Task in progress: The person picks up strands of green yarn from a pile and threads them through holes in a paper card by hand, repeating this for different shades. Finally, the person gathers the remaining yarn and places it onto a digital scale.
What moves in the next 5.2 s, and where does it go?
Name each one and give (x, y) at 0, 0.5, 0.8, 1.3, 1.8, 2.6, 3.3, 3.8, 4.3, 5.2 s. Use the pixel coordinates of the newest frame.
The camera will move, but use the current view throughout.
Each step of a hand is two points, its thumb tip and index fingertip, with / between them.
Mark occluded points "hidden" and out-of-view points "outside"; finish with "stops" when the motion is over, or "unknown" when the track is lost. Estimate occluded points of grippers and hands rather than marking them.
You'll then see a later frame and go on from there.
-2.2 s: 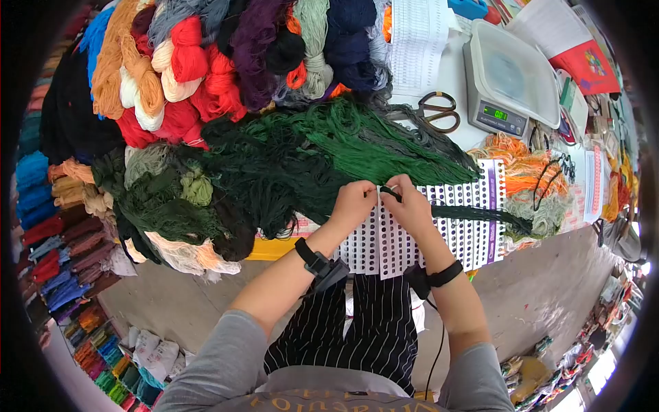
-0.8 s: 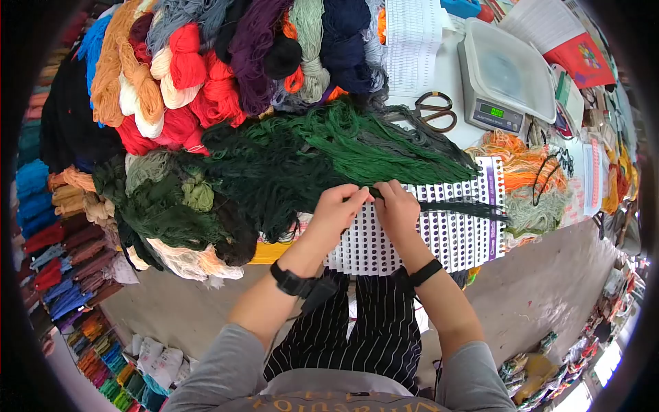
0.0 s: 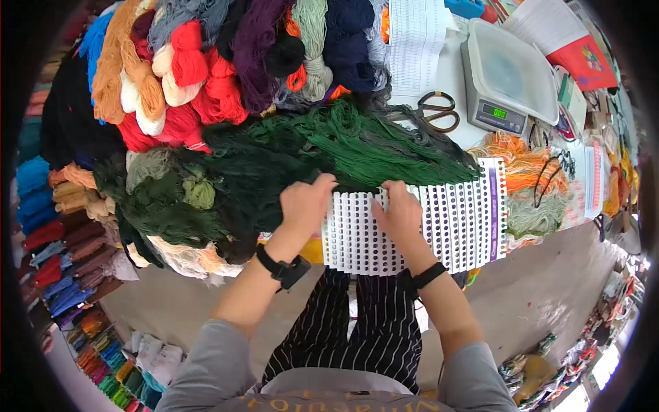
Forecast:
dark green yarn bundle: (266, 180) (271, 178) (271, 181) (267, 183) (263, 194) (257, 178) (283, 185) (281, 184) (278, 183) (276, 176)
dark green yarn strand: hidden hidden hidden (367, 203) (466, 211) (476, 219) (469, 215) (464, 214) (462, 215) (380, 189)
left hand: (339, 189)/(338, 179) (356, 191)/(355, 188) (333, 163)/(372, 162) (319, 169)/(373, 172) (167, 196)/(175, 186) (297, 169)/(334, 161) (383, 193)/(387, 191) (363, 186)/(363, 183) (368, 180)/(372, 188) (360, 181)/(366, 190)
right hand: (377, 202)/(386, 187) (376, 200)/(383, 186) (380, 211)/(381, 199) (379, 214)/(375, 220) (592, 245)/(588, 242) (417, 210)/(419, 198) (399, 197)/(398, 193) (396, 198)/(402, 186) (392, 194)/(400, 186) (389, 198)/(390, 187)

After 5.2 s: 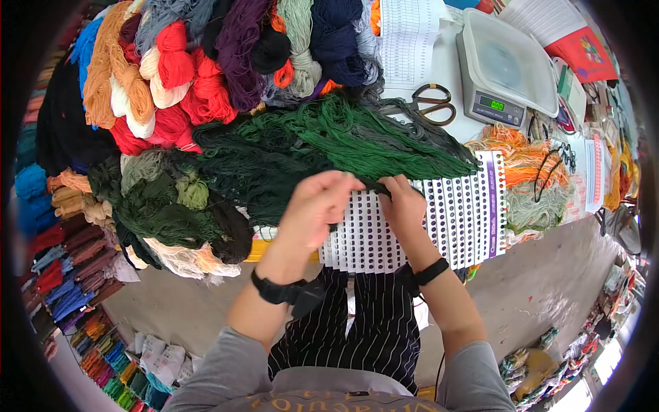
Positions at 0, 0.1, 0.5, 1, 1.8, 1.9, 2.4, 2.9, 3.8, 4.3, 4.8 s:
dark green yarn bundle: (263, 175) (251, 166) (264, 179) (268, 179) (267, 176) (266, 177) (276, 177) (263, 177) (287, 180) (284, 182) (280, 181)
dark green yarn strand: (373, 185) (339, 177) (375, 187) hidden hidden hidden hidden hidden hidden hidden hidden
dark green yarn strand: hidden hidden hidden hidden (363, 201) (367, 200) (430, 209) (520, 206) (481, 211) (482, 211) (476, 210)
white punched paper cards: (389, 233) (389, 233) (389, 233) (389, 233) (389, 233) (389, 233) (389, 233) (389, 233) (413, 226) stops
left hand: (349, 179)/(356, 187) (288, 169)/(298, 173) (366, 192)/(364, 184) (365, 190)/(364, 180) (339, 163)/(376, 159) (334, 163)/(371, 160) (257, 184)/(271, 192) (311, 190)/(329, 188) (388, 194)/(392, 192) (391, 191)/(393, 194) (377, 179)/(378, 182)
right hand: (383, 194)/(384, 183) (385, 193)/(386, 183) (399, 190)/(403, 184) (379, 197)/(388, 183) (367, 211)/(369, 210) (377, 207)/(376, 207) (538, 218)/(527, 205) (487, 208)/(485, 196) (406, 189)/(407, 187) (399, 193)/(402, 183) (397, 192)/(404, 183)

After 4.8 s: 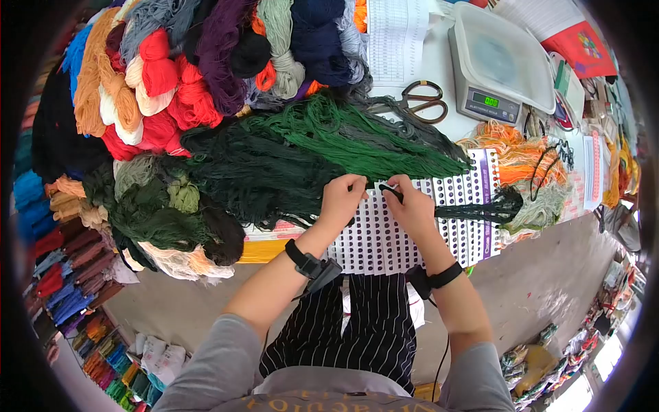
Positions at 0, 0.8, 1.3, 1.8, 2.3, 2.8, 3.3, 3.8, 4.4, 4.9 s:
dark green yarn bundle: (268, 183) (266, 182) (261, 174) (250, 176) (260, 177) (248, 172) (252, 176) (250, 178) (248, 178) (245, 178)
dark green yarn strand: (468, 211) (451, 204) (332, 181) hidden hidden hidden hidden hidden hidden hidden
dark green yarn strand: hidden hidden hidden hidden hidden hidden (354, 192) (364, 201) (363, 199) (368, 202)
left hand: (366, 180)/(366, 183) (370, 185)/(367, 183) (219, 168)/(221, 163) (326, 179)/(324, 173) (351, 189)/(348, 188) (323, 157)/(323, 146) (306, 158)/(357, 151) (312, 163)/(364, 155) (300, 157)/(364, 160) (286, 159)/(352, 162)
right hand: (386, 193)/(394, 184) (385, 194)/(384, 183) (386, 192)/(389, 184) (385, 197)/(392, 183) (378, 199)/(385, 182) (380, 200)/(387, 183) (358, 212)/(356, 202) (357, 219)/(356, 215) (384, 212)/(379, 217) (398, 212)/(392, 218)

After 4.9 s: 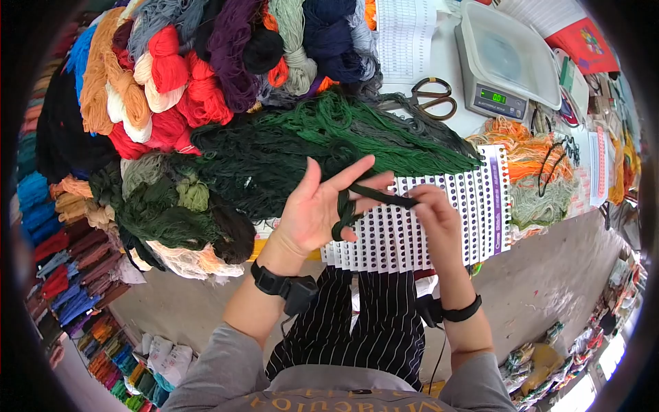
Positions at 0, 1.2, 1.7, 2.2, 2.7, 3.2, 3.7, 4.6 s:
dark green yarn bundle: (259, 173) (285, 174) (289, 174) (283, 173) (284, 171) (288, 172) (304, 162) (280, 170)
dark green yarn strand: (383, 197) (488, 204) (492, 203) (488, 203) (481, 204) (478, 204) (355, 174) hidden
white punched paper cards: (393, 229) (408, 230) (412, 231) (404, 227) stops
left hand: (301, 154)/(367, 157) (406, 193)/(404, 189) (399, 185)/(401, 189) (384, 173)/(388, 179) (372, 172)/(385, 156) (398, 186)/(396, 185) (284, 154)/(282, 147) (381, 183)/(378, 180)
right hand: (413, 207)/(406, 213) (419, 186)/(419, 182) (414, 188)/(415, 186) (412, 188)/(417, 178) (412, 184)/(418, 178) (408, 192)/(408, 177) (418, 188)/(422, 182) (401, 192)/(411, 178)

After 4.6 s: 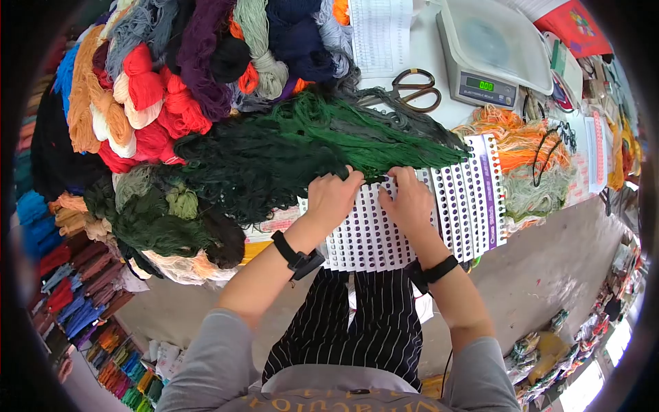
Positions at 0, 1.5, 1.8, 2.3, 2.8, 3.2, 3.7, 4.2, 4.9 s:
dark green yarn bundle: (259, 175) (242, 176) (230, 174) (252, 177) (272, 180) stops
dark green yarn strand: hidden (355, 195) (357, 200) (553, 201) (491, 199) (489, 199) (489, 199) (484, 200) (467, 188)
white punched paper cards: (383, 229) (383, 229) (383, 229) (383, 229) (403, 227) (404, 225) (403, 226) (400, 226) (386, 245)
left hand: (362, 182)/(359, 179) (300, 154)/(351, 146) (282, 159)/(335, 158) (156, 194)/(165, 184) (388, 182)/(399, 186) (393, 186)/(393, 183) (370, 172)/(370, 168) (360, 168)/(370, 177) (390, 187)/(391, 191)
right hand: (385, 190)/(393, 175) (359, 207)/(363, 203) (385, 212)/(386, 206) (636, 253)/(630, 254) (413, 187)/(412, 179) (409, 183)/(410, 179) (406, 185)/(410, 174) (402, 183)/(410, 175) (398, 190)/(397, 176)

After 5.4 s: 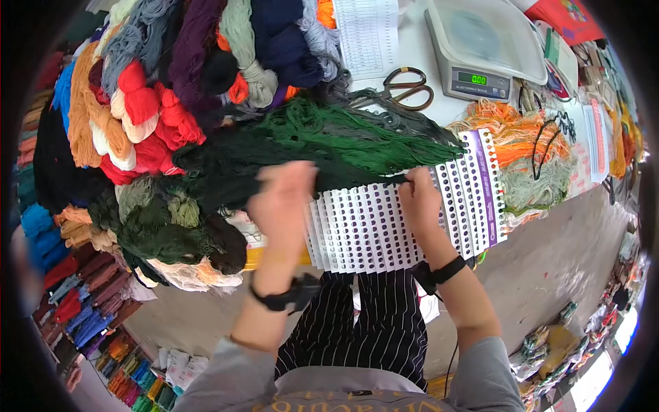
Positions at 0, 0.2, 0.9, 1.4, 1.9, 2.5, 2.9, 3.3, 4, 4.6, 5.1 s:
dark green yarn bundle: (237, 173) (263, 181) (265, 180) (270, 183) (248, 181) (243, 178) (248, 180) (248, 187) (256, 177) (274, 181) (279, 180)
dark green yarn strand: (350, 179) (386, 179) hidden hidden hidden hidden hidden hidden hidden hidden hidden
dark green yarn strand: hidden hidden hidden hidden (364, 202) (362, 203) (393, 186) (392, 184) (552, 181) (497, 177) (497, 178)
white punched paper cards: (383, 227) (383, 227) (383, 227) (383, 227) (383, 227) (383, 227) (383, 227) (383, 227) (383, 227) (409, 225) (410, 227)
left hand: (308, 172)/(302, 166) (375, 180)/(373, 170) (364, 184)/(366, 178) (353, 184)/(392, 170) (300, 158)/(370, 167) (288, 157)/(358, 160) (303, 163)/(364, 162) (297, 181)/(367, 193) (172, 199)/(185, 192) (395, 186)/(402, 185) (397, 183)/(400, 188)
right hand: (404, 184)/(407, 178) (408, 182)/(410, 175) (390, 189)/(398, 177) (371, 214)/(373, 220) (382, 214)/(377, 216) (384, 218)/(380, 222) (434, 195)/(426, 199) (421, 199)/(419, 203) (621, 208)/(611, 206) (416, 181)/(416, 177) (409, 184)/(413, 174)

